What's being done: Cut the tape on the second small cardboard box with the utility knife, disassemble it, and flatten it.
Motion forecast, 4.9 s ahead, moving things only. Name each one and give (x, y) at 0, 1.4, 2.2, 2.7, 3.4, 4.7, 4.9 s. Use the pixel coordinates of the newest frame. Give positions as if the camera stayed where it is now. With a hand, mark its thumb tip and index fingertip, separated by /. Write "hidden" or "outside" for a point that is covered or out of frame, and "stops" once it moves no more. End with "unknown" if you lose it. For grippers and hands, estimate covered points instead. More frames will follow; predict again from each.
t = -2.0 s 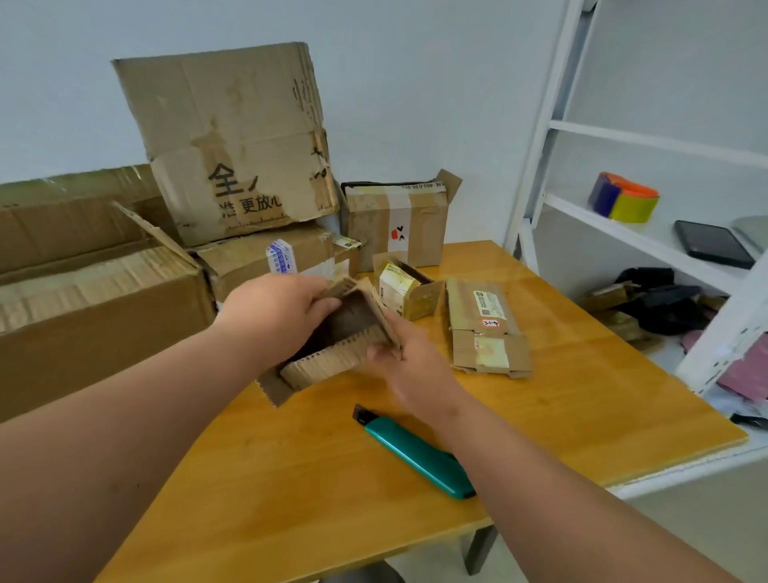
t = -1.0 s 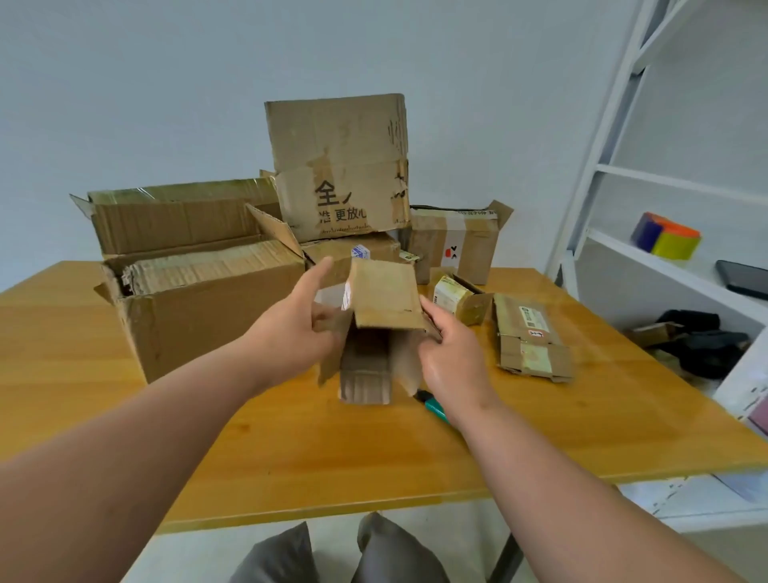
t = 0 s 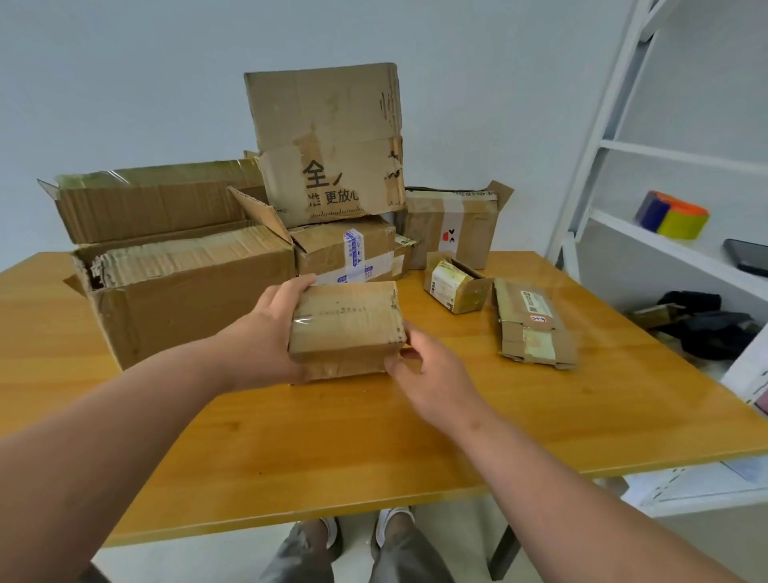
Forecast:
small cardboard box with white label: (346, 329) (350, 365) (335, 381) (334, 381) (339, 387) stops
green utility knife: hidden (427, 394) (429, 425) (420, 412) (410, 420) (412, 430) (421, 427)
left hand: (317, 381)/(321, 280) (349, 404)/(356, 323) (343, 349)/(362, 336) (344, 347)/(360, 337) (345, 363)/(365, 349) stops
right hand: (384, 353)/(391, 308) (407, 393)/(413, 364) (414, 387)/(412, 401) (410, 382)/(414, 406) (408, 413)/(414, 418) (413, 424)/(422, 432) (423, 421)/(428, 427)

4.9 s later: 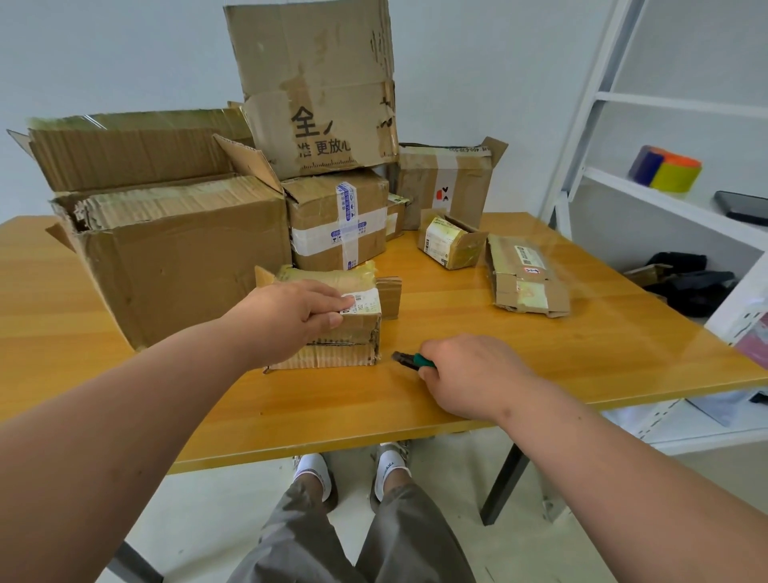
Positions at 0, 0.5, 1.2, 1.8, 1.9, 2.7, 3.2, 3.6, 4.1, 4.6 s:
small cardboard box with white label: (336, 331) (341, 319) (348, 319) (350, 320) (350, 319) (347, 314) (349, 314) (346, 314) (328, 334) (339, 330)
green utility knife: (419, 362) (429, 351) (430, 389) (360, 391) (348, 391) (359, 418) (297, 439) (367, 432) (412, 395) (424, 385)
left hand: (342, 311)/(360, 297) (342, 308)/(325, 297) (347, 304)/(340, 299) (350, 306)/(328, 320) (349, 306)/(332, 319) (316, 325)/(338, 300) (320, 320)/(342, 298) (320, 321)/(340, 297) (368, 322)/(351, 294) (357, 321)/(367, 286)
right hand: (420, 362)/(425, 369) (417, 348)/(429, 366) (415, 344)/(404, 367) (380, 354)/(370, 357) (370, 354)/(362, 353) (345, 363)/(336, 377) (311, 380)/(300, 381) (339, 376)/(333, 393) (401, 342)/(391, 351) (401, 335)/(398, 355)

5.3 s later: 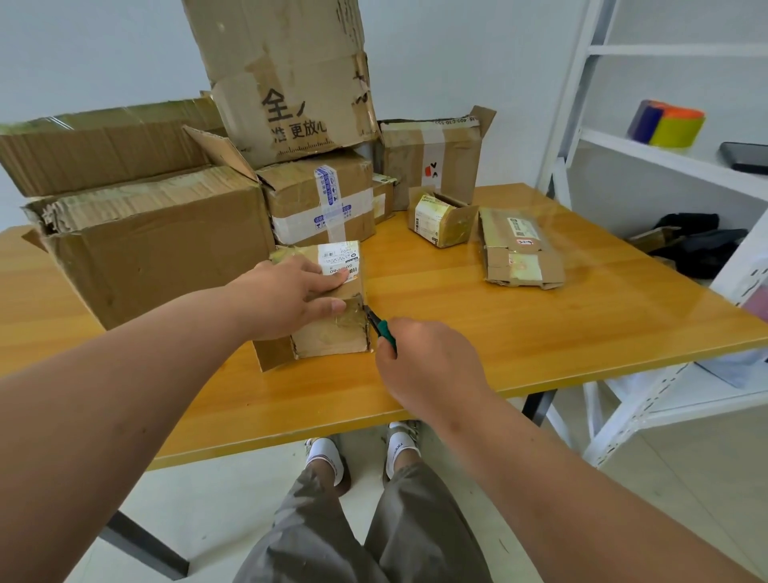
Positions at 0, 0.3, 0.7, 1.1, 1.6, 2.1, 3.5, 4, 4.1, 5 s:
small cardboard box with white label: (326, 315) (325, 318) (324, 318) (308, 316) (310, 295) (312, 290) (312, 292) (309, 320) (304, 325) (300, 326)
green utility knife: (384, 332) (386, 340) (399, 359) (428, 319) (467, 324) stops
left hand: (345, 302)/(350, 274) (344, 303)/(349, 273) (343, 303)/(349, 273) (349, 302)/(334, 286) (280, 309)/(321, 286) (304, 331)/(323, 275) (280, 319)/(294, 267) (273, 328)/(305, 328) (294, 324)/(309, 319) (315, 340)/(299, 303)
right hand: (385, 332)/(403, 358) (392, 340)/(401, 361) (406, 360)/(409, 374) (428, 320)/(410, 298) (378, 306)/(375, 265) (339, 308)/(364, 291) (368, 282)/(373, 257) (398, 303)/(365, 298) (381, 289)/(377, 301) (314, 339)/(336, 303)

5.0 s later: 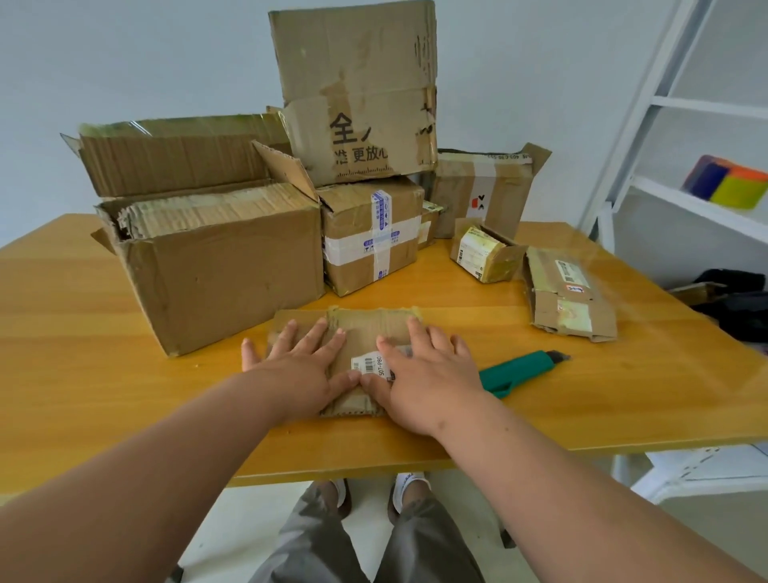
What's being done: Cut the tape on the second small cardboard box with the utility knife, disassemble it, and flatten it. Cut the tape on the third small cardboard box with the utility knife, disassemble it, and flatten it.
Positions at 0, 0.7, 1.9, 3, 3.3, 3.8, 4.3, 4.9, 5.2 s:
small cardboard box with white label: (354, 358) (391, 337) (560, 286) (564, 270) stops
small cardboard box with yellow tape: (487, 252) (487, 252) (490, 223) (465, 245) (444, 255) (433, 288) (400, 308) (399, 313) (384, 343)
left hand: (360, 370)/(343, 327) (365, 347)/(360, 283) (533, 279)/(533, 239) (471, 261)/(485, 244) (455, 263)/(469, 244) (427, 268)/(423, 266) (389, 264)/(399, 270) (363, 285)/(354, 302) (326, 329)/(330, 335)
right hand: (361, 369)/(381, 331) (448, 333)/(453, 274) (571, 297)/(572, 284) (532, 283)/(510, 282) (529, 297)/(521, 293) (441, 317)/(447, 262) (421, 335)/(391, 273) (407, 294)/(421, 261) (381, 299)/(394, 283)

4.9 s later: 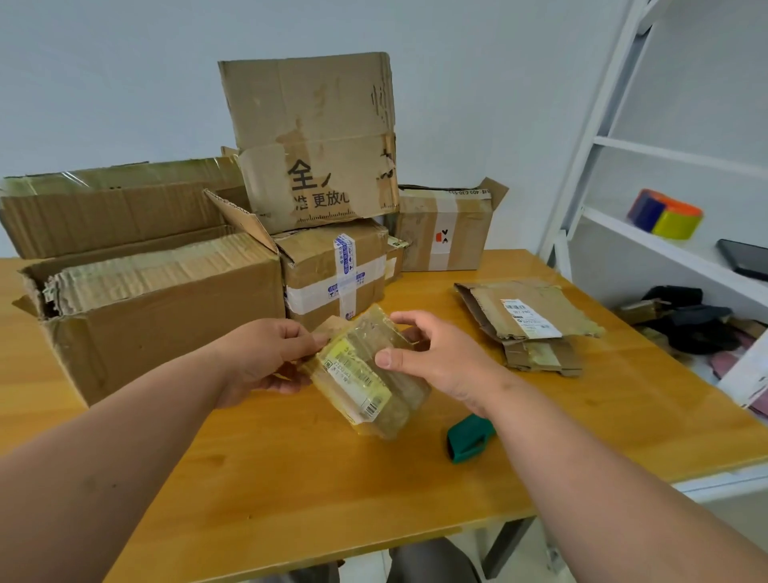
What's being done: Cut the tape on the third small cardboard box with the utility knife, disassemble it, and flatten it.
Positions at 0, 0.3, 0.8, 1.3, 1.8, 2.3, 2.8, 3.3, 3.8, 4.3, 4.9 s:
green utility knife: (473, 435) (473, 435) (473, 435) (473, 435) (466, 436) (444, 388) (433, 395) (429, 395) (436, 414) (440, 420) (441, 428)
small cardboard box with yellow tape: (366, 371) (351, 400) (354, 408) (349, 393) (351, 416) (359, 405) (357, 393) stops
left hand: (327, 343)/(318, 358) (290, 389)/(294, 394) (365, 379)/(371, 354) (368, 378)/(345, 361) (363, 409)/(363, 368) (354, 428)/(363, 355) (354, 417)/(363, 343) (354, 419)/(364, 345) stops
right hand: (373, 355)/(386, 313) (347, 357)/(361, 334) (383, 341)/(377, 350) (386, 366)/(385, 344) (462, 376)/(470, 391) (451, 400)/(454, 367) (433, 396)/(421, 365) (429, 397)/(414, 366) (427, 398)/(416, 370) (428, 401)/(419, 373) (428, 411)/(416, 383)

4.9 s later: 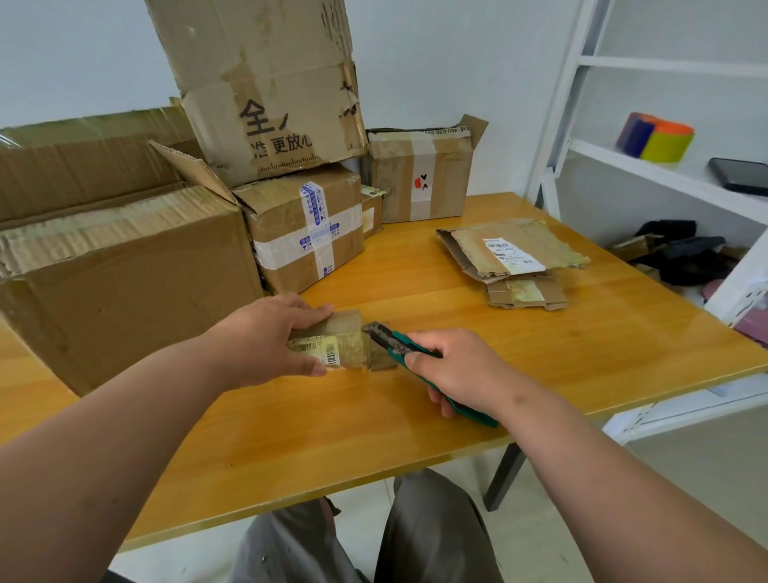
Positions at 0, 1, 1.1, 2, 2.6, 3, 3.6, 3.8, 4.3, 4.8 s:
green utility knife: (426, 370) (415, 326) (406, 322) (411, 345) (445, 349) (462, 363) (461, 364) (460, 366) (471, 381) (467, 380)
small cardboard box with yellow tape: (334, 341) (329, 353) (322, 359) (346, 351) (356, 356) stops
left hand: (329, 364)/(337, 298) (312, 371)/(321, 316) (289, 373)/(320, 319) (335, 363)/(337, 305) (389, 359)/(359, 296) (387, 359)/(357, 311) (387, 360)/(372, 301) stops
right hand: (406, 351)/(395, 327) (416, 329)/(405, 314) (408, 324)/(397, 311) (395, 328)/(388, 316) (429, 324)/(421, 300) (438, 337)/(418, 311) (440, 338)/(417, 311) (437, 343)/(415, 310) (436, 377)/(415, 331) (432, 373)/(415, 328)

